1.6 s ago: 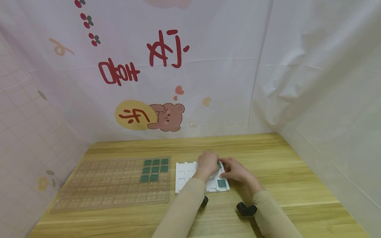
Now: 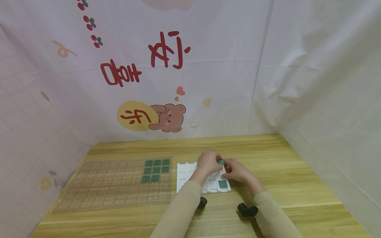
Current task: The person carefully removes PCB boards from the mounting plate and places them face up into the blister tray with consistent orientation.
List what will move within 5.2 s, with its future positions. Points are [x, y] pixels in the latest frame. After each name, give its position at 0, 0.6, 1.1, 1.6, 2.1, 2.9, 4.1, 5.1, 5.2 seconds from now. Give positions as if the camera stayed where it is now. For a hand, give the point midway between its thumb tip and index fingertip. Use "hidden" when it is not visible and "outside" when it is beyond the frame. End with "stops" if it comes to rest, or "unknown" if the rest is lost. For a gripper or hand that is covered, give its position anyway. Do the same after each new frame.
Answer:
small green square PCB: [220, 162] [221, 161] [220, 161] [219, 159] [217, 159] [206, 162] [186, 168] [168, 172] [167, 172]
left hand: [222, 164] [223, 162] [223, 161] [221, 160] [219, 162] [208, 164] [186, 171] [168, 174] [167, 175]

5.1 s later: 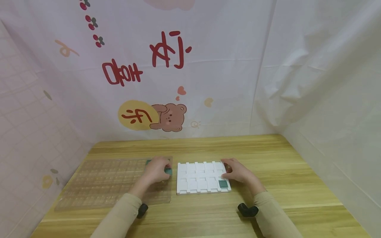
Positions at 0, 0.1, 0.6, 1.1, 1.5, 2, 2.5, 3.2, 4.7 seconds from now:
left hand: [169, 173] [167, 174] [165, 176] [165, 178] [165, 178] [165, 177] [165, 177] [169, 172] [200, 178]

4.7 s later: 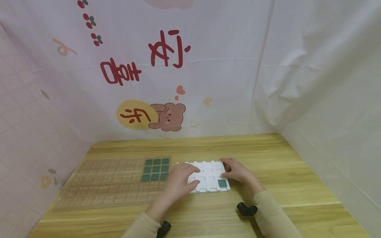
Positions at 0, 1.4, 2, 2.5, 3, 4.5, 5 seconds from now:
left hand: [200, 178] [225, 184] [224, 187] [222, 187] [221, 187] [224, 183] [225, 183]

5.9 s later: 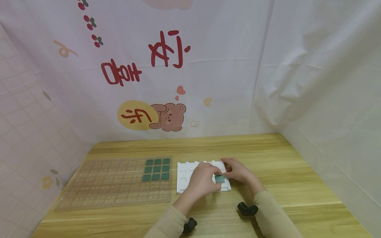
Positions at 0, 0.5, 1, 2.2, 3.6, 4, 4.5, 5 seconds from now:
small green square PCB: [220, 178] [214, 178] [207, 178] [179, 181] [150, 179] [144, 180] [142, 182] [143, 184]
left hand: [220, 182] [215, 181] [208, 180] [180, 184] [151, 181] [145, 182] [143, 185] [144, 187]

